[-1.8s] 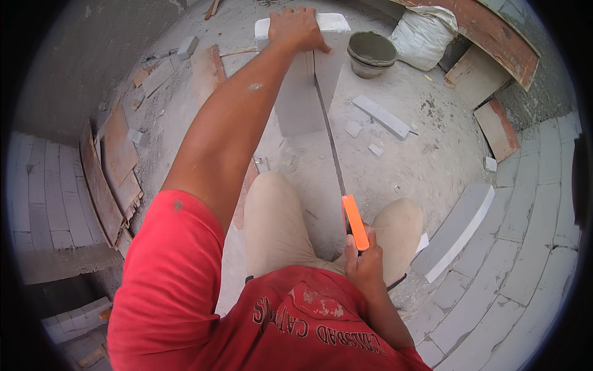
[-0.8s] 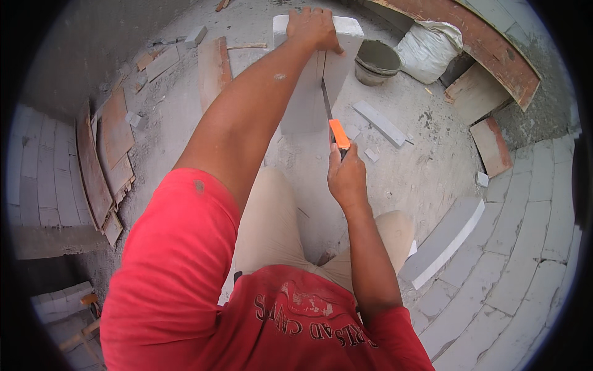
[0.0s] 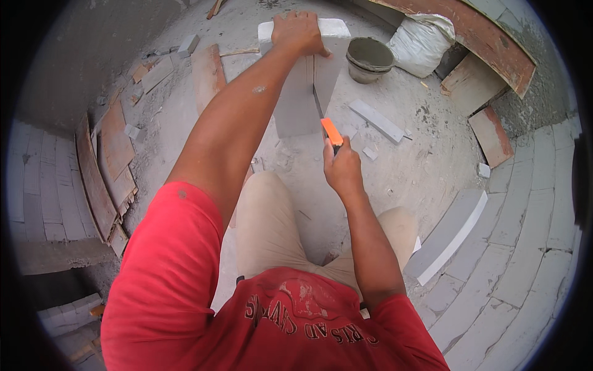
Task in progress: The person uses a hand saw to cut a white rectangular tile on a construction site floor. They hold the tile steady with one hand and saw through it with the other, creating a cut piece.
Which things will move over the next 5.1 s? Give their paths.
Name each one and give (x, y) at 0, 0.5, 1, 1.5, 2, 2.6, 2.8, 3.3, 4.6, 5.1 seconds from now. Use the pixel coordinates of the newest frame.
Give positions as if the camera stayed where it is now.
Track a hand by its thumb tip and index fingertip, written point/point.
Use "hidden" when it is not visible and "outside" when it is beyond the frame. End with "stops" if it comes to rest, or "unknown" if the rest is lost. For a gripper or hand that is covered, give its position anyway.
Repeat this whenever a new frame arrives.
hand saw with orange handle: (325, 122) (328, 107) (324, 113) (328, 175) (325, 169) (324, 116) (321, 148) (320, 153) (319, 113) (323, 171)
left hand: (328, 56)/(311, 21) (329, 54)/(311, 18) (329, 50)/(310, 17) (321, 54)/(301, 20) (320, 52)/(300, 19) (330, 48)/(313, 15) (322, 51)/(304, 20) (321, 47)/(303, 16) (325, 48)/(309, 16) (314, 49)/(294, 18)
right hand: (328, 149)/(338, 147) (324, 135)/(335, 135) (326, 136)/(335, 134) (333, 209)/(341, 193) (333, 201)/(339, 188) (328, 140)/(338, 137) (329, 179)/(338, 169) (329, 184)/(337, 173) (320, 126)/(331, 128) (330, 199)/(336, 194)

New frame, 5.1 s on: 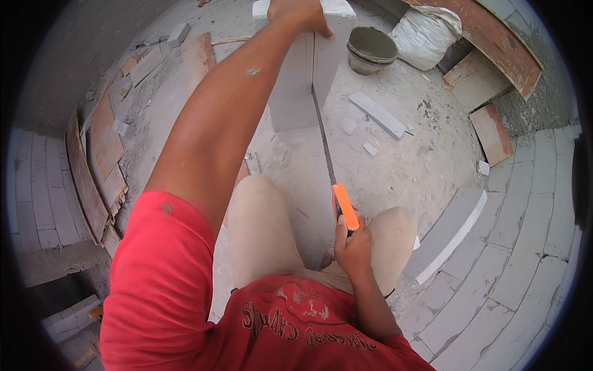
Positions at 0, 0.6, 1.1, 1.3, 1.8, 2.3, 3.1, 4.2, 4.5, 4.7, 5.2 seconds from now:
hand saw with orange handle: (332, 174) (334, 117) (334, 109) (327, 150) (327, 158) (328, 111) (330, 175) (333, 124) (329, 182) (333, 122) (329, 125)
large white rectangular block: (300, 69) (316, 63) (319, 59) (299, 62) (298, 65) (309, 67) (296, 71) (318, 67) (298, 68) (316, 68) (313, 64)
left hand: (329, 36)/(307, 0) (338, 35)/(322, 0) (339, 28)/outside (326, 27)/outside (327, 27)/outside (334, 35)/outside (330, 34)/outside (343, 36)/outside (324, 33)/outside (341, 32)/outside (337, 30)/outside
right hand: (339, 207)/(344, 200) (336, 142)/(345, 143) (338, 130)/(347, 130) (337, 180)/(344, 177) (335, 189)/(343, 185) (322, 121)/(333, 126) (338, 202)/(344, 197) (332, 146)/(342, 147) (336, 207)/(340, 201) (332, 142)/(341, 144) (327, 148)/(336, 144)

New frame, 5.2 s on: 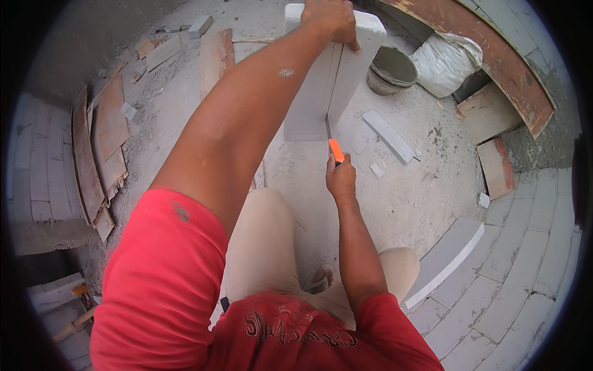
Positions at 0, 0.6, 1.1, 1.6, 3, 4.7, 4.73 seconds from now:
hand saw with orange handle: (332, 142) (330, 157) (329, 156) (331, 149) (326, 176) (324, 168) (323, 178)
large white rectangular block: (323, 80) (315, 80) (312, 78) (320, 76) (304, 83) stops
left hand: (351, 48)/(335, 13) (350, 48)/(334, 6) (348, 46)/(333, 2) (351, 43)/(335, 1) (342, 47)/(325, 7) (347, 45)/(330, 3) (341, 45)/(323, 3)
right hand: (328, 165)/(337, 162) (334, 179)/(342, 177) (334, 178)/(341, 176) (334, 170)/(341, 170) (331, 199)/(337, 195) (327, 196)/(334, 191) (325, 207)/(332, 201)

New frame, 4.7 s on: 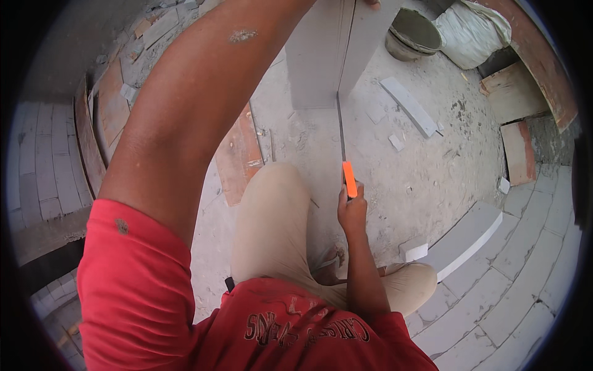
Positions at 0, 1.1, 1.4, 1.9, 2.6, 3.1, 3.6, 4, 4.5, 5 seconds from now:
hand saw with orange handle: (344, 153) (347, 143) (347, 149) (347, 137) (346, 144) (342, 164) (342, 172) (343, 151) (341, 163) (340, 173)
large white rectangular block: (328, 45) (338, 53) (336, 55) (339, 54) (335, 58) (325, 54) (326, 54) (333, 54) (328, 52) (324, 52)
left hand: (371, 0)/outside (385, 8)/outside (381, 9)/outside (388, 9)/outside (382, 9)/outside (373, 5)/outside (373, 1)/outside (383, 11)/outside (378, 6)/outside (374, 0)/outside
right hand: (344, 186)/(352, 179) (343, 168)/(351, 160) (347, 178)/(353, 172) (345, 159)/(352, 154) (345, 174)/(351, 166) (345, 199)/(351, 188) (343, 204)/(350, 195) (341, 178)/(347, 170) (341, 194)/(348, 186) (338, 200)/(346, 190)

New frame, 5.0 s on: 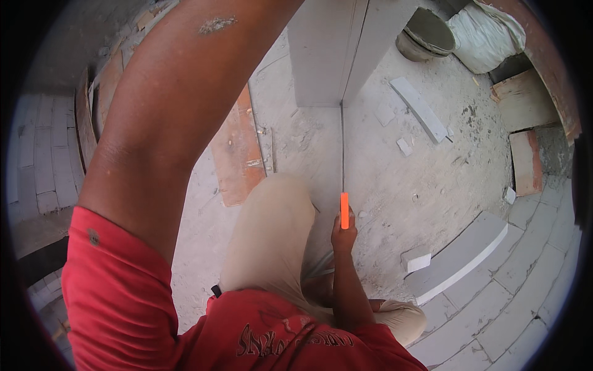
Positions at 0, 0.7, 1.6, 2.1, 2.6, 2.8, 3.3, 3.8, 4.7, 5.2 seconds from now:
hand saw with orange handle: (344, 178) (348, 150) (346, 162) (345, 196) (341, 197) (341, 197) (341, 197) (341, 197) (334, 187) (388, 205)
large white rectangular block: (333, 45) (345, 44) (343, 36) (348, 21) (335, 35) (321, 40) (325, 37) (303, 39) (319, 28) (324, 28)
long narrow white block strip: hidden hidden (381, 44) (402, 23) (398, 42) (465, 116) (426, 193) (412, 187) (411, 220) (411, 220)
left hand: outside outside outside outside (395, 24)/outside (356, 3)/outside outside outside outside outside
right hand: (341, 206)/(349, 196) (344, 172)/(352, 164) (339, 185)/(348, 177) (338, 238)/(368, 224) (431, 43)/outside (480, 127)/(503, 76) (411, 235)/(434, 231) (413, 232)/(422, 233) (315, 229)/(322, 224) (357, 253)/(367, 246)

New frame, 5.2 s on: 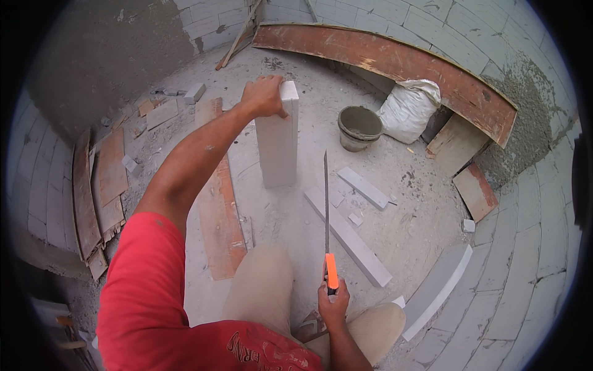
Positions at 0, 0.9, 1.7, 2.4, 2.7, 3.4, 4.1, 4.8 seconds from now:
hand saw with orange handle: (327, 232) (302, 175) (297, 202) (310, 182) (314, 206) (300, 138) (300, 136) (300, 67)
large white rectangular block: (278, 141) (275, 143) (274, 139) (276, 142) (277, 141) (275, 144) (276, 140) (273, 121)
left hand: (285, 119)/(280, 82) (284, 91)/(274, 85) (286, 90)/(276, 84) (287, 94)/(275, 87) (287, 95)/(275, 89) (287, 100)/(275, 89) (281, 117)/(276, 83) (276, 103)/(272, 75)
right hand: (323, 285)/(329, 278) (311, 246)/(329, 221) (315, 288)/(324, 272) (322, 263)/(330, 245) (330, 287)/(338, 269) (310, 199)/(322, 180) (311, 191)/(322, 179) (294, 99)/(311, 102)

